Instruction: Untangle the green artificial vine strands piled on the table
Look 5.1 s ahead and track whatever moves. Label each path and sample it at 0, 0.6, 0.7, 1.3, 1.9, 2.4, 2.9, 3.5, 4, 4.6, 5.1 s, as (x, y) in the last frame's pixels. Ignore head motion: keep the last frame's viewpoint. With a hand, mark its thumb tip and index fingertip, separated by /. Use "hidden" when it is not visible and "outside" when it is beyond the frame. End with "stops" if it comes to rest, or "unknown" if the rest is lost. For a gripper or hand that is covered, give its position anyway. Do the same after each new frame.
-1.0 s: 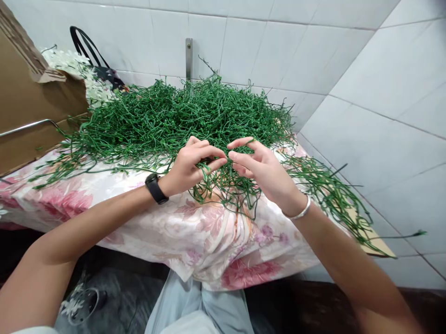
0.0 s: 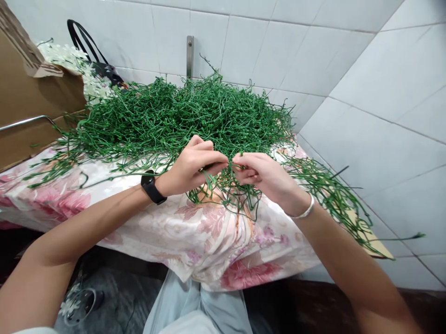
green artificial vine sprig with buds: (215, 174) (212, 172) (213, 174) (209, 159) (213, 170) (213, 171) (212, 172) (213, 175) (206, 168) (210, 174) (209, 175)
left hand: (225, 164)/(225, 164) (225, 163)/(225, 163) (224, 162)/(226, 163) (209, 147)/(223, 139) (227, 162)/(225, 132) (226, 160)/(223, 154) (223, 160)/(222, 158) (226, 165)/(224, 161) (224, 154)/(219, 153) (228, 164)/(220, 155) (224, 161)/(221, 156)
right hand: (234, 159)/(244, 168) (234, 154)/(235, 169) (233, 157)/(237, 171) (239, 149)/(248, 123) (232, 159)/(230, 158) (231, 158)/(229, 154) (226, 165)/(225, 158) (230, 156)/(231, 165) (236, 153)/(231, 152) (228, 163)/(227, 160) (233, 160)/(234, 163)

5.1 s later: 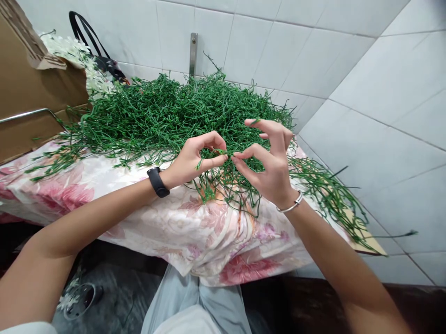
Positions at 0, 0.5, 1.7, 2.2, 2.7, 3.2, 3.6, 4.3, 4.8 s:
green artificial vine sprig with buds: (213, 172) (213, 170) (215, 170) (215, 169) (215, 170) (212, 169) (210, 171) (213, 172) (204, 157)
left hand: (229, 158)/(226, 153) (231, 153)/(227, 154) (230, 156)/(227, 152) (230, 157)/(228, 154) (229, 157)/(227, 154) (230, 157)/(226, 154) (231, 154)/(228, 152) (232, 156)/(229, 156) (224, 143)/(219, 144)
right hand: (237, 157)/(239, 160) (237, 158)/(237, 161) (236, 153)/(231, 163) (240, 151)/(240, 149) (238, 154)/(235, 151) (229, 162)/(230, 162) (236, 154)/(229, 169) (252, 138)/(268, 155) (252, 136)/(256, 126)

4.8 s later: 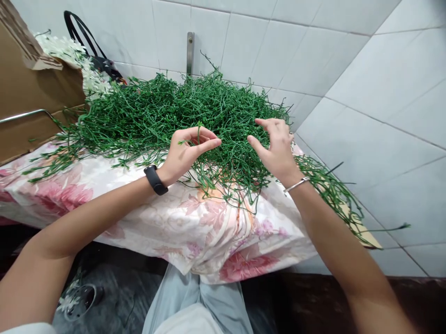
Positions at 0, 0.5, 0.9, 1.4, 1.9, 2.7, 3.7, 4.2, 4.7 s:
green artificial vine sprig with buds: (202, 155) (206, 163) (207, 165) (209, 165) (208, 165) (212, 172) (206, 163) (205, 162) (208, 165)
left hand: (222, 141)/(217, 142) (228, 148)/(222, 146) (229, 155)/(222, 150) (229, 155)/(223, 152) (228, 154)/(223, 154) (227, 165)/(225, 165) (226, 153)/(222, 155) (226, 144)/(229, 149) (228, 149)/(224, 148)
right hand: (250, 134)/(253, 124) (226, 157)/(225, 153) (233, 153)/(234, 155) (233, 153)/(237, 156) (235, 151)/(231, 151) (230, 162)/(233, 168) (253, 135)/(250, 132) (227, 158)/(232, 153) (237, 151)/(235, 151)

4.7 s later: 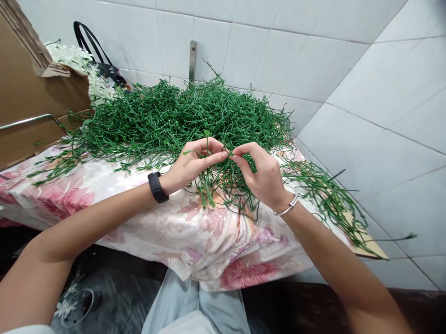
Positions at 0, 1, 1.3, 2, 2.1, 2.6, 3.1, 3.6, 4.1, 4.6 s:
left hand: (228, 155)/(224, 154) (231, 154)/(221, 164) (227, 150)/(217, 162) (227, 150)/(220, 159) (227, 150)/(221, 160) (227, 152)/(222, 160) (232, 162)/(228, 162) (229, 157)/(224, 161) stops
right hand: (237, 157)/(235, 157) (230, 163)/(232, 164) (225, 168)/(223, 157) (222, 165)/(223, 156) (223, 164)/(224, 156) (233, 162)/(228, 159) (238, 159)/(249, 170) (232, 161)/(234, 158) (234, 155)/(233, 167) (238, 153)/(233, 169)

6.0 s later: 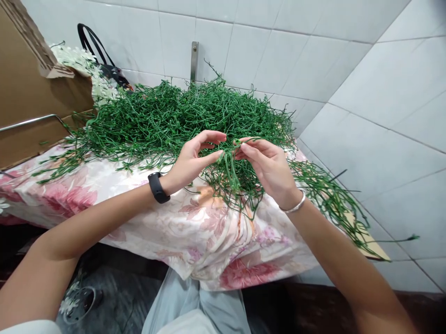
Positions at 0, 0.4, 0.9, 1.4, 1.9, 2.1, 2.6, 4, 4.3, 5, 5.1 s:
green artificial vine sprig with buds: (229, 160) (232, 163) (228, 172) (225, 174) (224, 176) (223, 177) (225, 179) (222, 178) stops
left hand: (228, 154)/(231, 138) (231, 160)/(226, 155) (232, 161)/(226, 158) (229, 164)/(223, 158) (230, 163)/(224, 164) (232, 164)/(222, 165) (232, 165)/(226, 168) (230, 160)/(224, 168) (232, 168)/(226, 170) (226, 164)/(221, 166) (227, 163)/(221, 166)
right hand: (245, 146)/(239, 143) (238, 154)/(232, 144) (237, 161)/(238, 152) (234, 164)/(231, 159) (236, 162)/(233, 159) (235, 163)/(228, 157) (238, 162)/(232, 163) (235, 164)/(232, 164) (234, 161)/(235, 165) (230, 169)/(227, 165) (231, 169)/(228, 166)

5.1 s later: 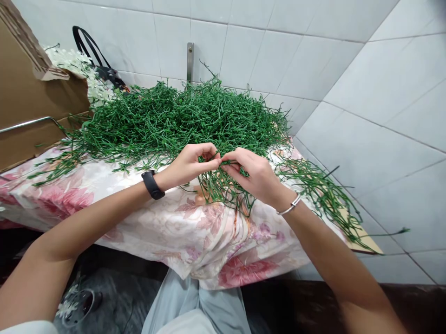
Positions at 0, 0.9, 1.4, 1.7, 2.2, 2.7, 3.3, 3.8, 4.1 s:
left hand: (222, 161)/(217, 164) (228, 165)/(220, 166) (227, 163)/(219, 167) (228, 168)/(223, 168) (229, 164)/(224, 159) (228, 167)/(221, 157) (226, 163)/(225, 160) (225, 162)/(221, 170) (222, 160)/(218, 170)
right hand: (226, 167)/(223, 164) (230, 163)/(233, 171) (229, 163)/(232, 168) (229, 162)/(237, 176) (244, 146)/(240, 139) (226, 178)/(222, 155) (241, 157)/(227, 159) (229, 167)/(225, 165) (227, 170)/(222, 164)

